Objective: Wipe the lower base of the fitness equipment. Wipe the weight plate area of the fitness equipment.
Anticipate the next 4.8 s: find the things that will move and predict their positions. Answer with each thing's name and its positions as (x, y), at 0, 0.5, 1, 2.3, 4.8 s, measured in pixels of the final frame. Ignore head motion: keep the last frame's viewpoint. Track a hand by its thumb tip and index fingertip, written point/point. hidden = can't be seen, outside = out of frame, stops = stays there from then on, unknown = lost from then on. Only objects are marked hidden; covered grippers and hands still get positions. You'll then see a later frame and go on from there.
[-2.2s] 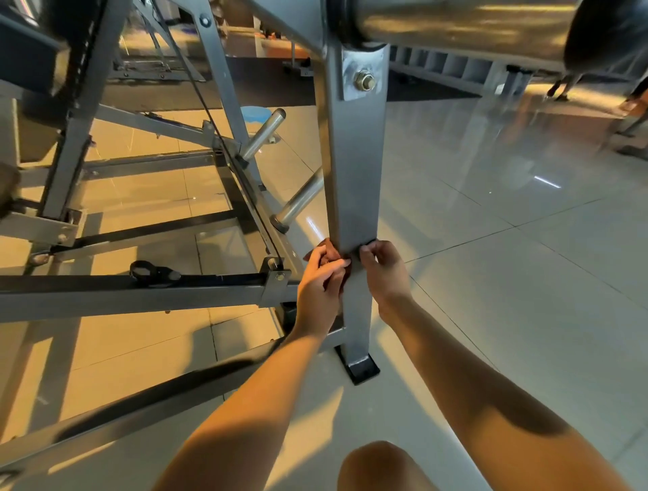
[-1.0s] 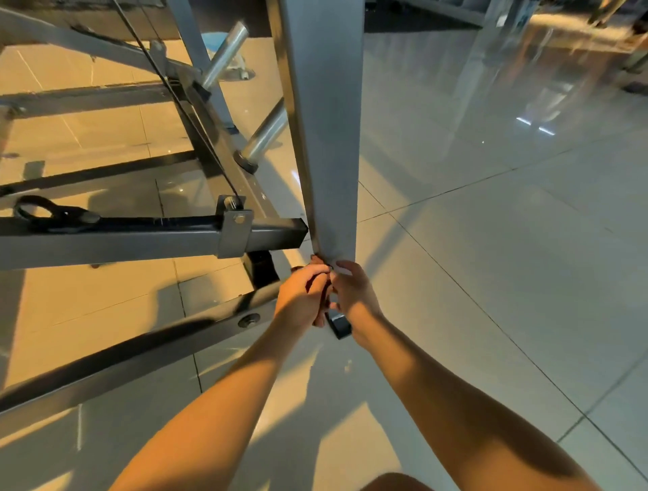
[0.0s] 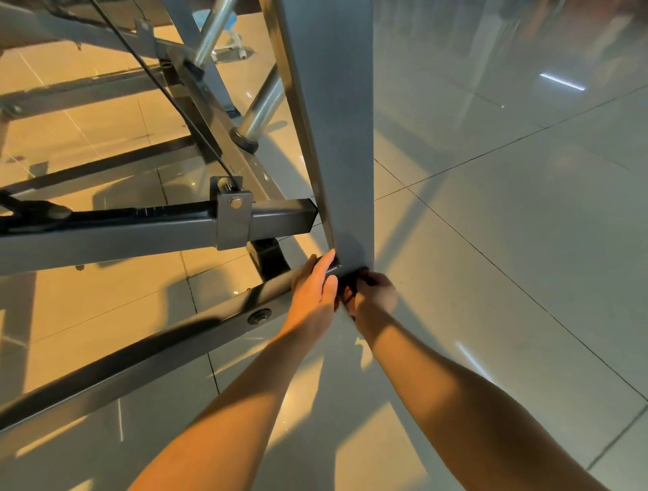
reddish-brown cleaning cloth: (353, 285) (339, 281) (227, 239) hidden hidden
left hand: (330, 277)/(333, 250) (334, 271)/(335, 255) (227, 231)/(228, 226) unknown
right hand: (361, 284)/(359, 274) (348, 263)/(342, 257) (248, 228)/(212, 203) unknown

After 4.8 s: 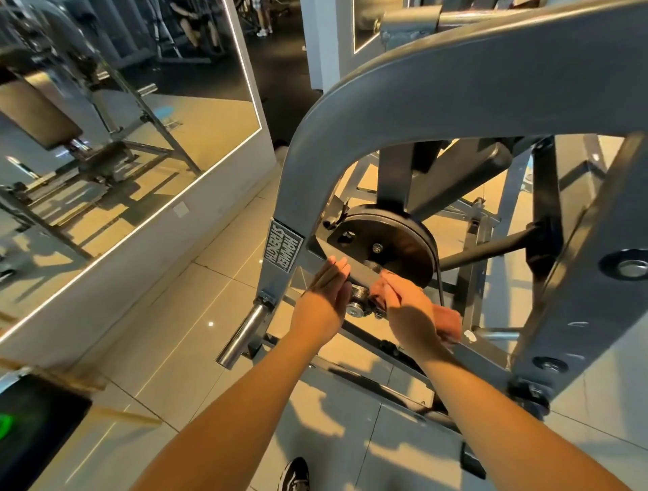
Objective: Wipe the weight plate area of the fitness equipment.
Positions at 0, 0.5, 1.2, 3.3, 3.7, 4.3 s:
reddish-brown cleaning cloth: (437, 319) (436, 321) (392, 292) hidden hidden (418, 354)
left hand: (348, 279)/(342, 265) (342, 284)/(343, 270) (342, 285)/(350, 270) (432, 323)/(435, 319) (445, 327)/(450, 316) (437, 327)/(438, 321)
right hand: (385, 289)/(377, 286) (393, 293)/(380, 290) (350, 313)/(375, 305) unknown

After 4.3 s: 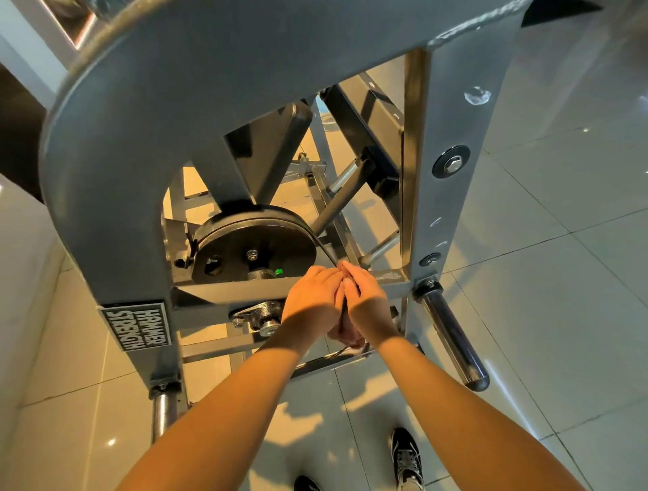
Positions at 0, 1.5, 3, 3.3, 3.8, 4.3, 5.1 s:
reddish-brown cleaning cloth: (346, 322) (367, 324) (355, 307) (360, 302) (368, 294) (365, 296) (326, 309)
left hand: (347, 289)/(344, 283) (358, 289)/(364, 290) (359, 286)/(357, 276) (358, 289)/(357, 273) (359, 292)/(359, 274) (355, 298)/(356, 282) (294, 329)/(289, 301)
right hand: (347, 283)/(343, 269) (371, 308)/(376, 287) (344, 298)/(360, 283) unknown

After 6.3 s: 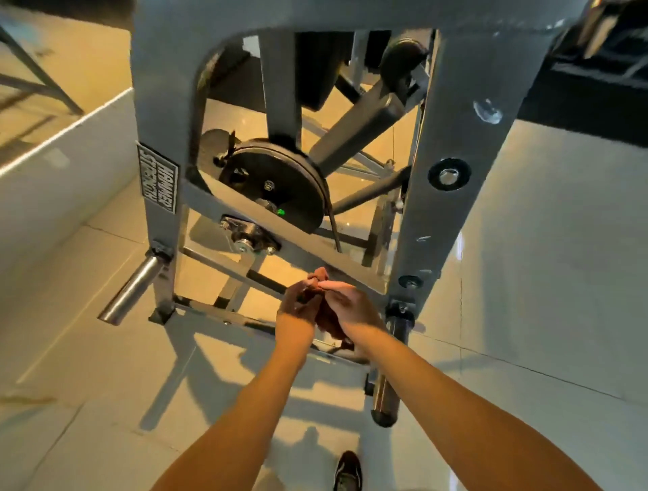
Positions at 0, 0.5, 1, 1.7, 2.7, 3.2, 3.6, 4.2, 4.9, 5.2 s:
reddish-brown cleaning cloth: (326, 307) (333, 282) (335, 281) (343, 287) (241, 198) (246, 205) (252, 209) (324, 256) (288, 312) (296, 303)
left hand: (315, 301)/(312, 291) (333, 283)/(331, 277) (329, 275)/(334, 272) (342, 279)/(343, 273) (214, 216)/(215, 199) (207, 202)/(215, 185) (234, 222)/(241, 214) (310, 269)/(318, 248) (286, 299)/(288, 279) (299, 291)/(291, 287)
right hand: (329, 290)/(318, 287) (360, 279)/(355, 266) (361, 284)/(357, 267) (355, 275)/(351, 263) (243, 187)/(241, 183) (244, 204)/(254, 206) (252, 208)/(258, 216) (324, 265)/(330, 254) (297, 295)/(288, 289) (349, 287)/(348, 271)

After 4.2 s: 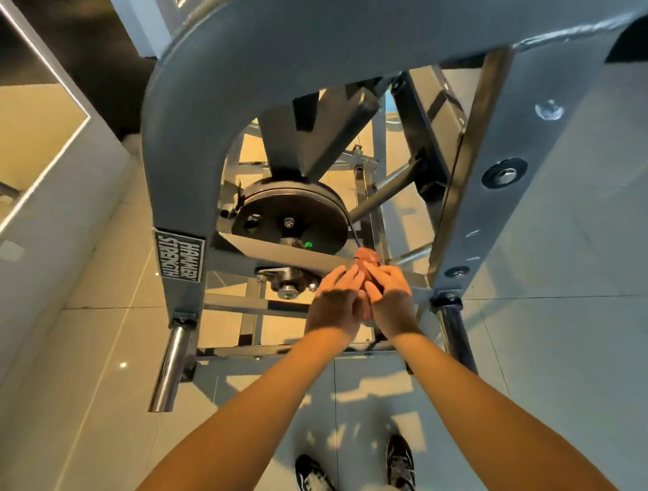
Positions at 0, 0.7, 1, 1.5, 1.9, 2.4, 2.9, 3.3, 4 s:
reddish-brown cleaning cloth: (364, 273) (355, 342) (359, 330) (403, 305) (383, 299) (356, 291) (372, 305) (366, 305) (217, 268)
left hand: (360, 293)/(358, 268) (350, 331)/(345, 311) (358, 318)/(347, 317) (410, 299)/(419, 299) (384, 297)/(370, 294) (365, 287)/(354, 282) (362, 301)/(346, 293) (358, 304)/(345, 291) (217, 270)/(189, 259)
right hand: (369, 283)/(369, 270) (357, 323)/(344, 318) (400, 296)/(392, 281) (409, 291)/(396, 275) (408, 291)/(396, 274) (373, 281)/(358, 266) (381, 279)/(367, 270) (367, 279)/(350, 273) (254, 258)/(248, 246)

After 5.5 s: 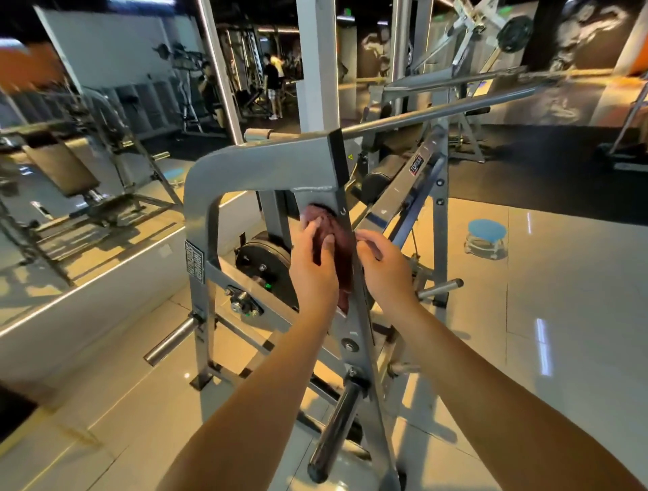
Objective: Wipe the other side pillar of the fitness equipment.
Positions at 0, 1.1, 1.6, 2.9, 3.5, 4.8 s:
reddish-brown cleaning cloth: (332, 248) (347, 260) (340, 261) (338, 269) (359, 255) (375, 248)
left hand: (327, 239)/(317, 221) (338, 261)/(322, 231) (330, 266)/(318, 237) (333, 264)/(314, 235) (352, 260)/(342, 230) (350, 236)/(335, 221)
right hand: (362, 242)/(357, 230) (356, 225)/(345, 215) (351, 226)/(342, 217) (349, 230)/(342, 219) (359, 230)/(347, 220) (364, 200)/(359, 187)

